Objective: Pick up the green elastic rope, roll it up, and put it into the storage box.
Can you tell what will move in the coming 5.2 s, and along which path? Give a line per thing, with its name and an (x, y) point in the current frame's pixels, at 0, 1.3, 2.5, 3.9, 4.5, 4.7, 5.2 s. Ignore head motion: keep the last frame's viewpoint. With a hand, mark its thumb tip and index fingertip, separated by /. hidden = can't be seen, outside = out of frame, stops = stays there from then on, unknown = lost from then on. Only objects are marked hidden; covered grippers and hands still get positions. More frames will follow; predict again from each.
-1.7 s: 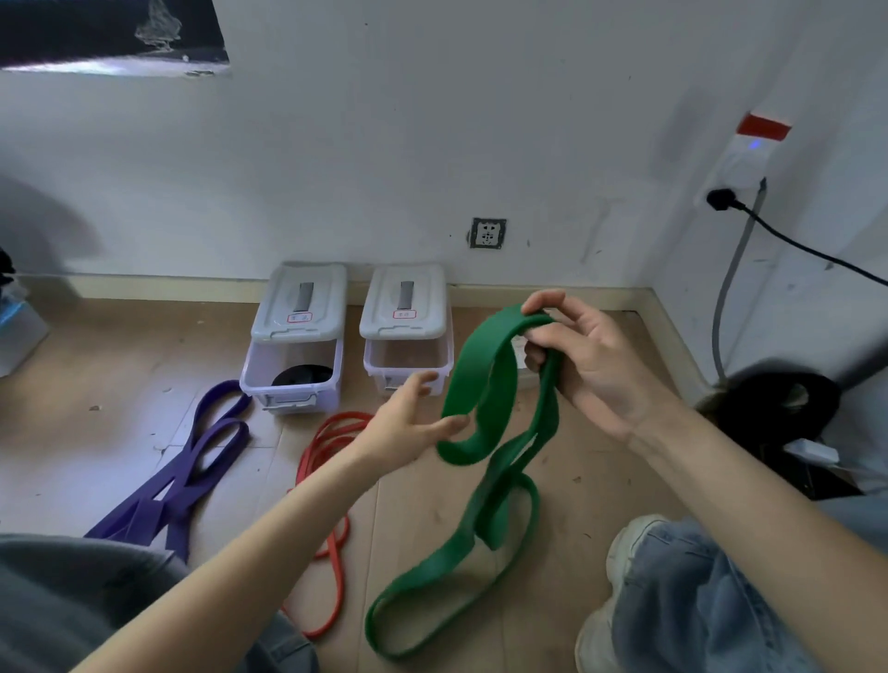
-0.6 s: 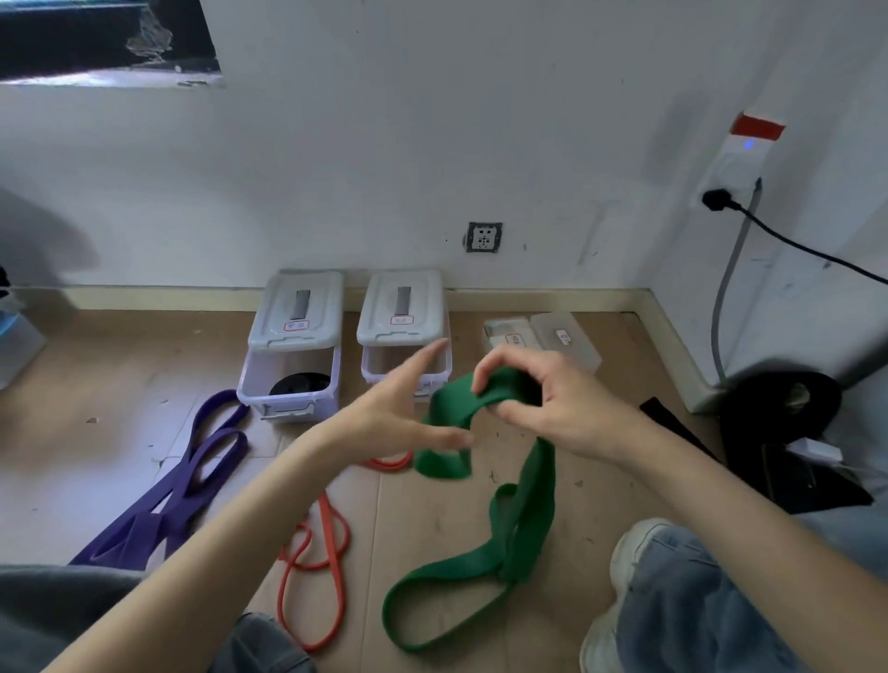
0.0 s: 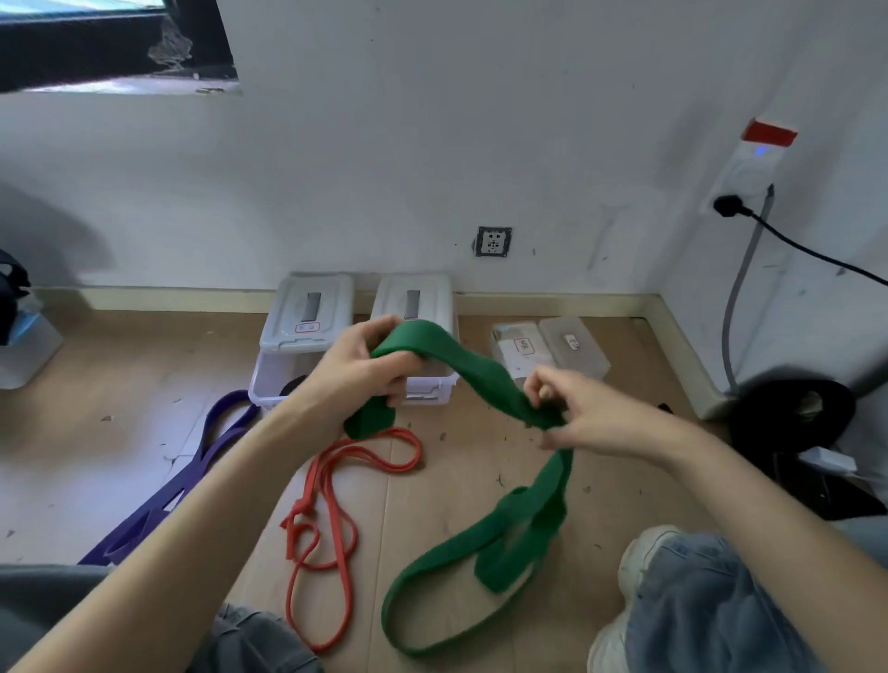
green elastic band: (513, 400) (510, 398) (474, 387) (475, 396) (476, 380) (466, 342) (459, 331)
left hand: (427, 364)/(431, 352) (503, 412)/(493, 416) (464, 372)/(475, 359) (481, 406)/(476, 372) (474, 389)/(470, 362) (459, 352)/(464, 327) (467, 358)/(470, 331)
right hand: (530, 446)/(524, 422) (480, 384)/(499, 372) (469, 406)/(480, 362) (488, 394)/(496, 369) (487, 396)/(492, 347) (476, 366)/(491, 319) (472, 370)/(494, 313)

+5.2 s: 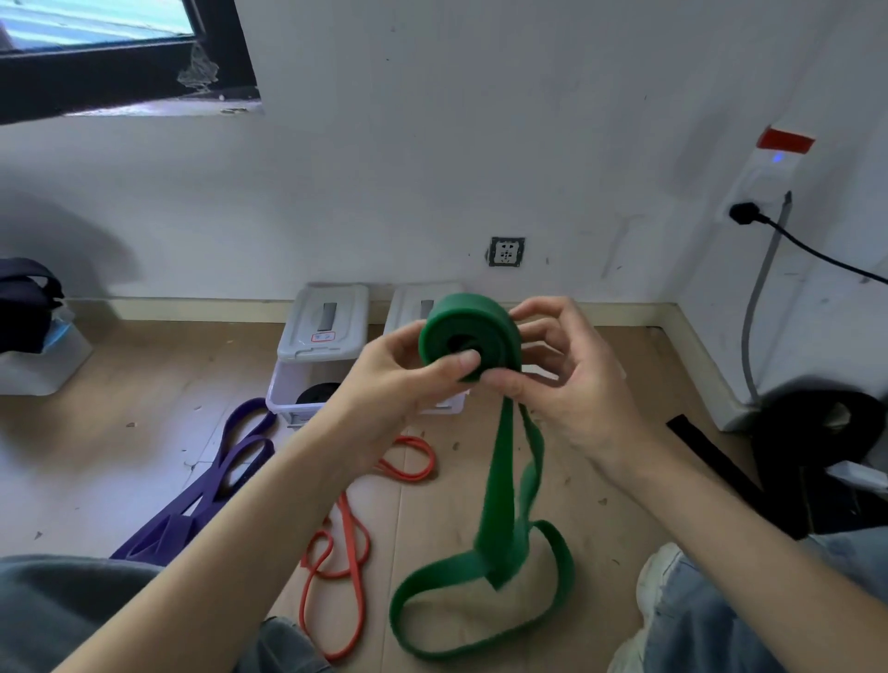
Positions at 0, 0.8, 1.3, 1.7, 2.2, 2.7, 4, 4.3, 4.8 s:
green elastic band: (470, 339) (474, 366) (478, 351) (478, 356) (473, 349) (480, 397) (510, 408) (491, 384) (473, 382)
left hand: (478, 365)/(481, 339) (479, 392)/(476, 353) (476, 367)/(481, 334) (471, 380)/(472, 342) (449, 358)/(460, 336) (472, 432)/(476, 389) (477, 424)/(485, 377) (460, 391)/(466, 365) (448, 376)/(452, 358)
right hand: (482, 377)/(505, 321) (494, 387)/(508, 353) (495, 374)/(516, 341) (503, 391)/(512, 328) (508, 392)/(520, 341) (506, 397)/(482, 351) (522, 388)/(500, 356) (523, 387)/(527, 342) (509, 397)/(517, 360)

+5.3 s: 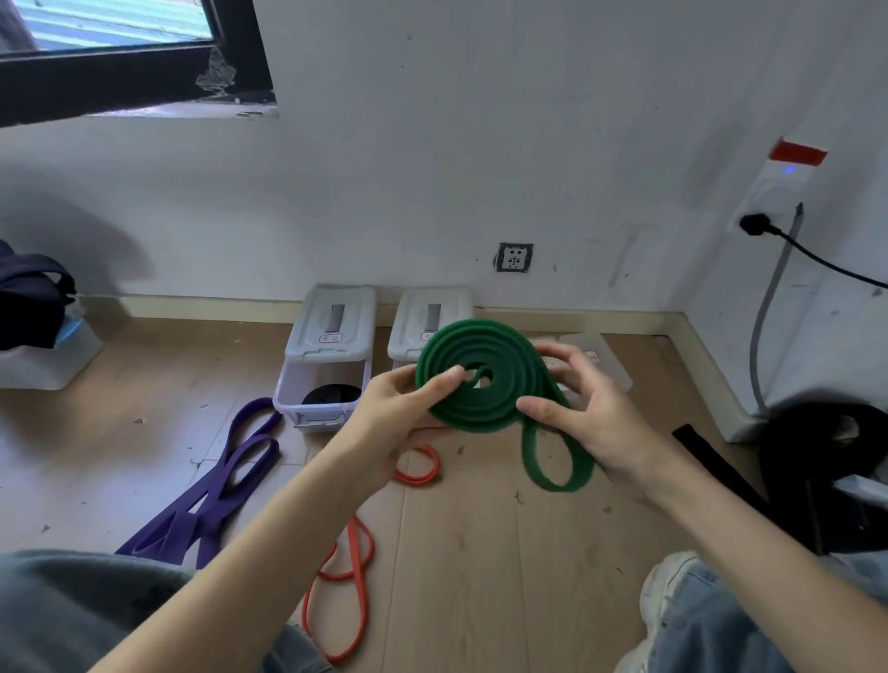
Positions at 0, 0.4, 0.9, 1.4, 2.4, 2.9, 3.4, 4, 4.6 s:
green elastic band: (480, 376) (510, 457) (494, 397) (573, 395) (562, 419) (577, 421) (542, 382) (522, 404) (517, 405)
small clear box with white hinged lid: hidden (543, 361) (543, 361) (543, 361) (542, 375) (533, 392) (527, 404) stops
left hand: (465, 378)/(467, 372) (490, 439)/(489, 421) (485, 390)/(478, 401) (528, 373)/(515, 380) (531, 376)/(520, 379) (547, 359)/(535, 370) (510, 415)/(507, 385) (511, 409)/(507, 382) (504, 412)/(502, 389)
right hand: (518, 402)/(520, 352) (514, 405)/(504, 377) (471, 439)/(525, 362) (558, 415)/(590, 381) (557, 440)/(565, 399) (584, 436)/(566, 408) (531, 387)/(544, 381) (511, 425)/(544, 387) (510, 424)/(539, 387)

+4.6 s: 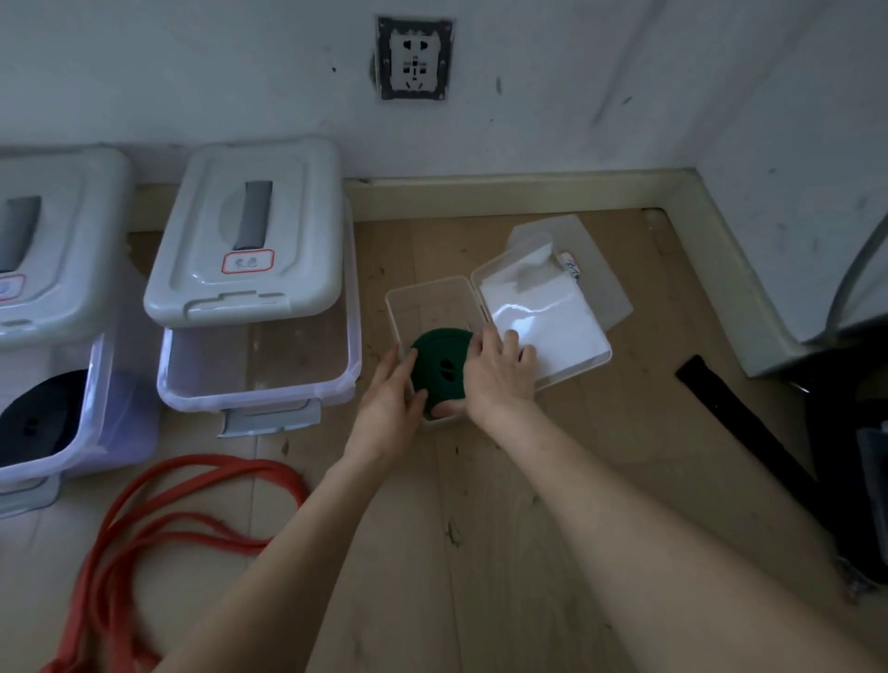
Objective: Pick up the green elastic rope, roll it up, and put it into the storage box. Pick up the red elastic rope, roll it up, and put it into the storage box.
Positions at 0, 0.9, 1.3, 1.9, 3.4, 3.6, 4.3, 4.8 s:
green elastic band: (443, 366) (447, 398) stops
red elastic band: (160, 538) outside hidden hidden hidden hidden hidden hidden
left hand: (419, 389)/(414, 343) outside outside unknown
right hand: (432, 404)/(478, 328) (247, 594)/(248, 559) outside unknown

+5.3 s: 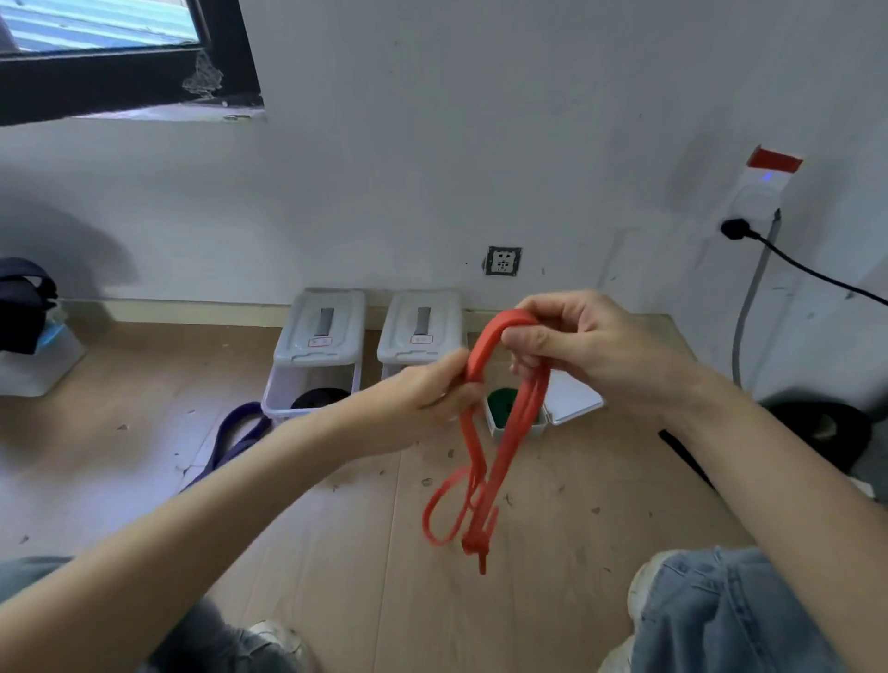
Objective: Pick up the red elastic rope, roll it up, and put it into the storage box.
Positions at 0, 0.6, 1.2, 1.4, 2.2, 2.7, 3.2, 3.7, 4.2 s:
red elastic band: (493, 409) (483, 384) (487, 414) (477, 427) (476, 428) (494, 432) (476, 445) (477, 452) (487, 429)
left hand: (480, 384)/(477, 384) (466, 418)/(460, 416) (464, 414)/(480, 402) (480, 429)/(491, 419) (467, 424)/(478, 414) (487, 434)/(484, 392) (482, 451)/(490, 440) (477, 457)/(484, 438) (450, 445)/(458, 434)
right hand: (502, 335)/(493, 342) (513, 342)/(505, 352) (496, 422)/(501, 434) (485, 402)/(484, 401) (491, 399)/(485, 390) (487, 420)/(483, 387) (476, 434)/(480, 393) (481, 449)/(487, 409) (494, 425)/(509, 400)

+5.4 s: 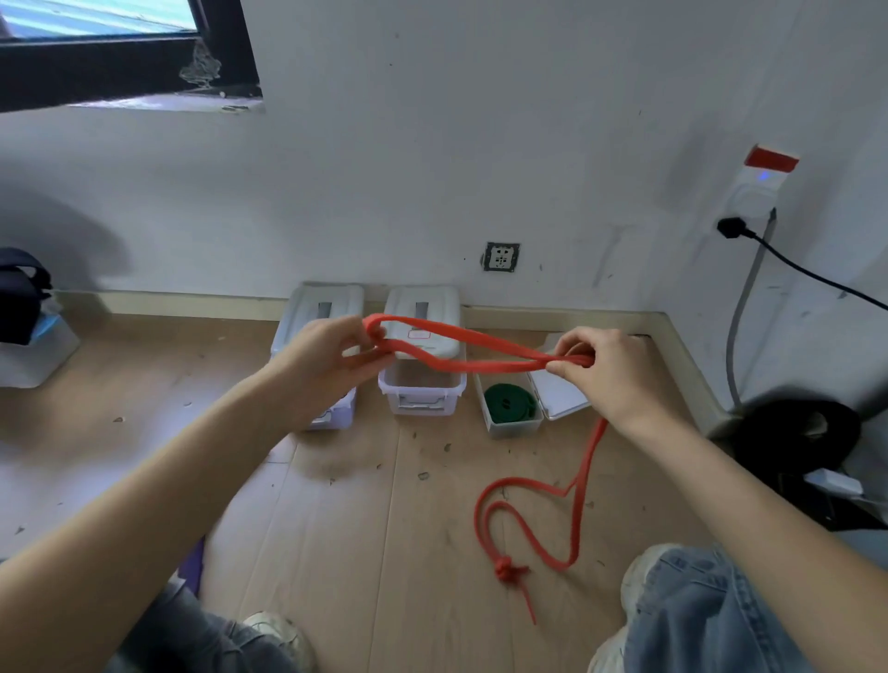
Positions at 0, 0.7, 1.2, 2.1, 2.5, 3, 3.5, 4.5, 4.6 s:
red elastic band: (527, 364) (479, 398) (527, 353) (487, 398) (519, 346) (500, 444) (545, 444) (531, 451) (510, 445)
left hand: (385, 338)/(385, 341) (471, 415)/(487, 406) (392, 392)/(392, 400) (464, 433)/(457, 435) (397, 414)/(402, 406) (456, 415)/(457, 407) (439, 371)/(449, 365) (451, 403)/(463, 411) (449, 396)/(465, 405)
right hand: (545, 363)/(553, 361) (483, 374)/(486, 362) (556, 336)/(564, 331) (485, 351)/(488, 336) (535, 332)/(545, 324) (464, 396)/(452, 376) (496, 385)/(466, 381) (466, 413)/(459, 379) (458, 405)/(440, 349)

